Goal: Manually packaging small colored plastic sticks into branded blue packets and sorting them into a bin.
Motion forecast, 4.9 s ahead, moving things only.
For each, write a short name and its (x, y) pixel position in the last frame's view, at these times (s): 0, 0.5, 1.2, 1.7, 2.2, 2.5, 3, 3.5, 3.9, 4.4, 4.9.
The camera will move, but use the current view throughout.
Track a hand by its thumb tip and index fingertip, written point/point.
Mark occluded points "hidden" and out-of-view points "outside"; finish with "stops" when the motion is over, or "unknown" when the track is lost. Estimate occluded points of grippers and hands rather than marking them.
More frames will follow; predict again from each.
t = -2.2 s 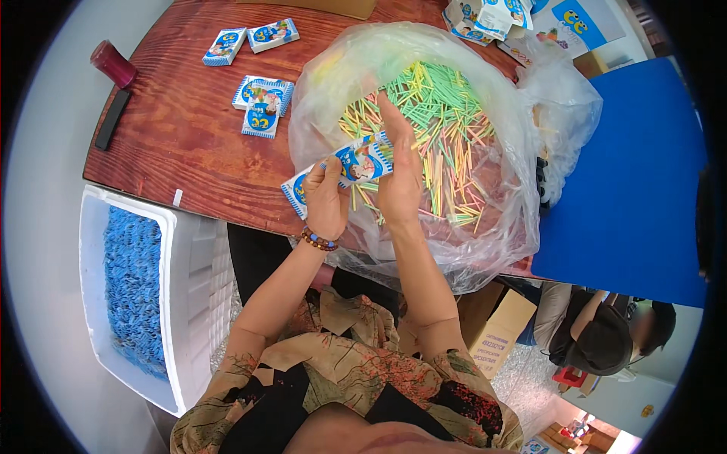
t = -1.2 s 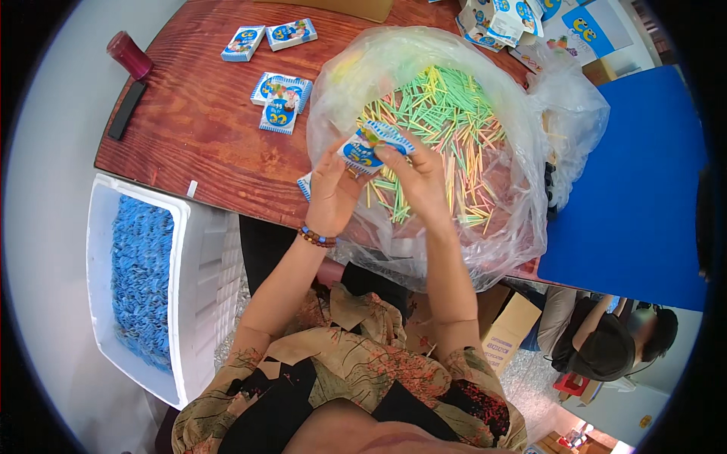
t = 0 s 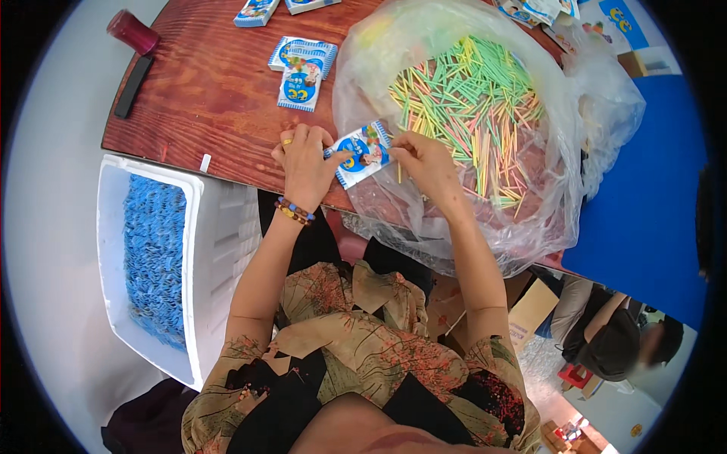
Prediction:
blue and white printed packet: (360, 152) (380, 152) (381, 164) (383, 173) (383, 169) (391, 177) (388, 171) (391, 177) (402, 171) (373, 176) (368, 178)
left hand: (346, 153)/(327, 144) (339, 147)/(334, 142) (342, 154)/(346, 149) (337, 152)/(352, 150) (335, 151)/(349, 151) (349, 158)/(362, 155) (341, 151)/(355, 152) (346, 155)/(361, 156) (348, 153)/(366, 159) (324, 159)/(341, 162) (330, 164)/(342, 170)
right hand: (399, 150)/(399, 146) (385, 141)/(384, 137) (381, 161)/(377, 157) (382, 161)/(382, 163) (415, 169)/(413, 158) (390, 169)/(388, 163) (420, 171)/(417, 153) (386, 189)/(375, 176) (392, 196)/(380, 181) (471, 114)/(468, 111) (427, 135)/(441, 139)

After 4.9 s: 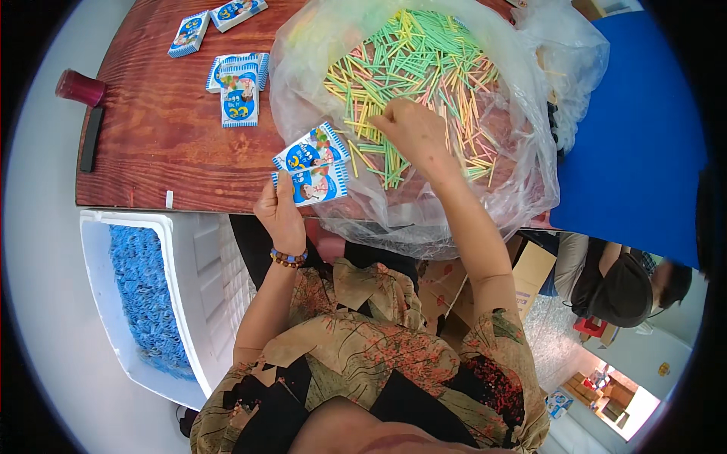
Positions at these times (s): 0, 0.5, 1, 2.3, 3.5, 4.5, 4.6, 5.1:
blue and white printed packet: (312, 184) (317, 184) (317, 184) (312, 184) (321, 151) (313, 151) stops
bunch of yellow and green plastic sticks: hidden hidden (377, 89) (410, 86) (378, 134) hidden hidden hidden
left hand: (283, 174)/(296, 177) (288, 173)/(299, 176) (287, 174)/(299, 178) (282, 174)/(294, 179) (288, 144)/(308, 142) (279, 153)/(300, 144) (277, 157)/(297, 147) (280, 151)/(299, 141)
right hand: (378, 121)/(394, 122) (374, 121)/(388, 118) (384, 95)/(391, 86) (406, 89)/(398, 88) (363, 133)/(348, 118) (400, 97)/(405, 98) (400, 108)/(413, 109) (403, 109)/(401, 111)

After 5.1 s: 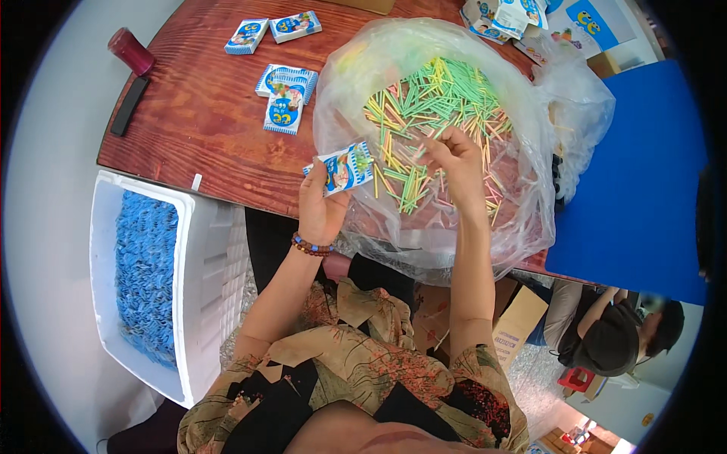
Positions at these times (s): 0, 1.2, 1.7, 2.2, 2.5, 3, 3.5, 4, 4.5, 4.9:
blue and white printed packet: (340, 171) (326, 160) (318, 137) (287, 148) (279, 122) (282, 113) stops
blue and white printed packet: (358, 155) (358, 155) (358, 155) (358, 155) (358, 155) (333, 172) (337, 165) (341, 175) (349, 180) (360, 179)
left hand: (314, 161)/(332, 156) (307, 156)/(325, 145) (287, 153)/(302, 135) (286, 156)/(287, 148) (274, 139)/(261, 126) (315, 170)/(299, 159) (311, 164)/(303, 159) (327, 168)/(329, 165) (317, 170)/(329, 170) (323, 167)/(339, 166)
right hand: (427, 144)/(425, 145) (348, 157)/(343, 149) (336, 141)/(331, 135) (304, 134)/(304, 135) (294, 104)/(300, 99) (361, 151)/(365, 146) (370, 173)/(372, 165) (360, 172)/(356, 168) (366, 174)/(365, 183) (371, 204)/(372, 183)

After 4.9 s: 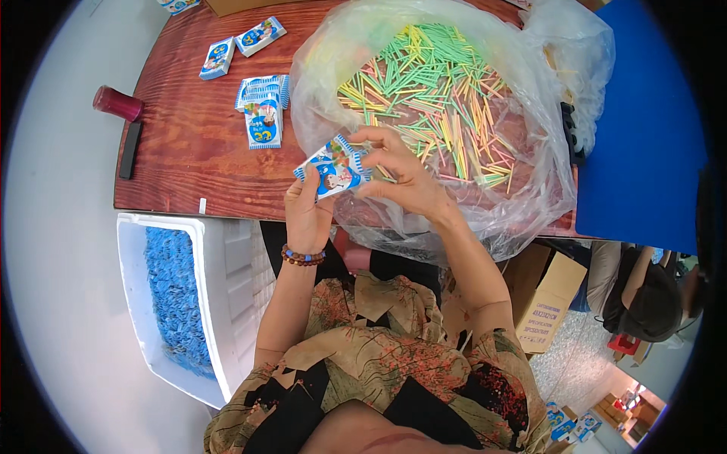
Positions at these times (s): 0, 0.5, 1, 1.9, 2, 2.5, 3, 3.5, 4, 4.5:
blue and white printed packet: (337, 174) (341, 178) (347, 178) (335, 199) (343, 196) (340, 199) (338, 197) (338, 195) (348, 168) (354, 164)
bunch of green plastic sticks: hidden hidden hidden hidden hidden hidden (464, 53) (440, 68) (439, 83) (416, 132)
left hand: (310, 166)/(328, 162) (316, 169)/(333, 165) (318, 172)/(333, 169) (310, 189)/(325, 183) (313, 188)/(328, 182) (311, 188)/(327, 180) (313, 186)/(329, 179) (313, 185)/(327, 177) (315, 167)/(331, 162) (324, 163)/(338, 155)
right hand: (362, 195)/(358, 173) (355, 206)/(345, 192) (405, 155)/(397, 146) (447, 57)/(445, 45) (453, 54)/(452, 46) (456, 57)/(451, 45) (465, 50)/(462, 43) (430, 66)/(428, 71) (430, 77)/(422, 72) (427, 126)/(413, 112)

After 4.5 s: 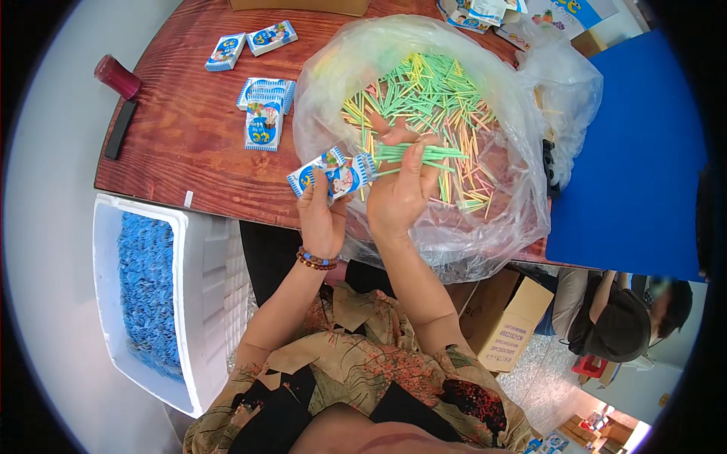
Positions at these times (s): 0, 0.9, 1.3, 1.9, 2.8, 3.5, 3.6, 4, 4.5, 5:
blue and white printed packet: (346, 177) (362, 164) (369, 154) (358, 142) (323, 154) (261, 132) stops
bunch of green plastic sticks: (416, 153) (408, 148) (397, 139) hidden hidden hidden hidden hidden hidden hidden
left hand: (318, 172)/(332, 166) (336, 154)/(348, 154) (341, 147)/(355, 142) (336, 143)/(353, 132) (316, 159)/(302, 136) (269, 160)/(251, 148) (274, 165)/(256, 154) (301, 180)/(286, 174) (298, 179)/(291, 176) (300, 179)/(303, 173)
right hand: (427, 149)/(415, 135) (403, 142)/(385, 134) (411, 137)/(391, 112) (393, 141)/(382, 123) (359, 135)/(354, 134) (285, 111)/(283, 106) (306, 118)/(302, 110) (384, 167)/(385, 155) (332, 170)/(330, 162) (335, 171)/(336, 174)

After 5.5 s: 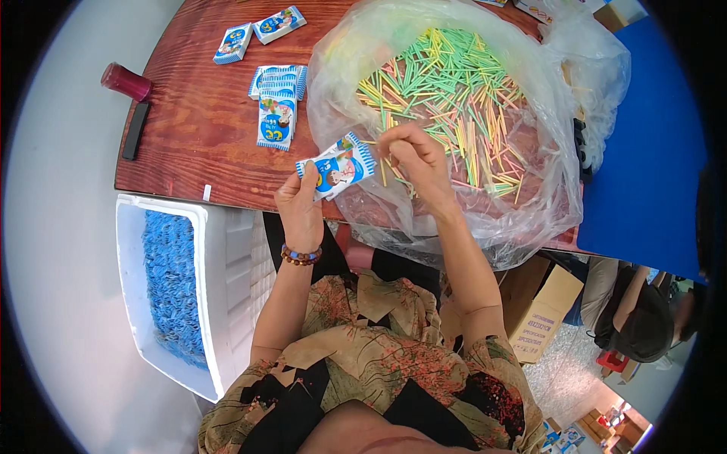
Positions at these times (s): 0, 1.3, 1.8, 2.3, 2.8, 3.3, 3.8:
blue and white printed packet: (337, 169) (349, 182) (348, 181) (346, 182) (343, 182) (341, 160) (366, 140)
bunch of green plastic sticks: hidden hidden hidden (460, 44) (473, 58) (472, 82) (424, 140)
left hand: (307, 168)/(320, 165) (318, 190)/(329, 183) (325, 186)/(334, 188) (327, 186)/(335, 181) (325, 187)/(333, 180) (313, 168)/(327, 163) (332, 135)/(349, 142)
right hand: (382, 152)/(380, 154) (440, 53)/(451, 49) (456, 50)/(459, 50) (454, 49)/(457, 54) (460, 59)/(453, 60) (460, 88)/(448, 91) (427, 155)/(425, 142)

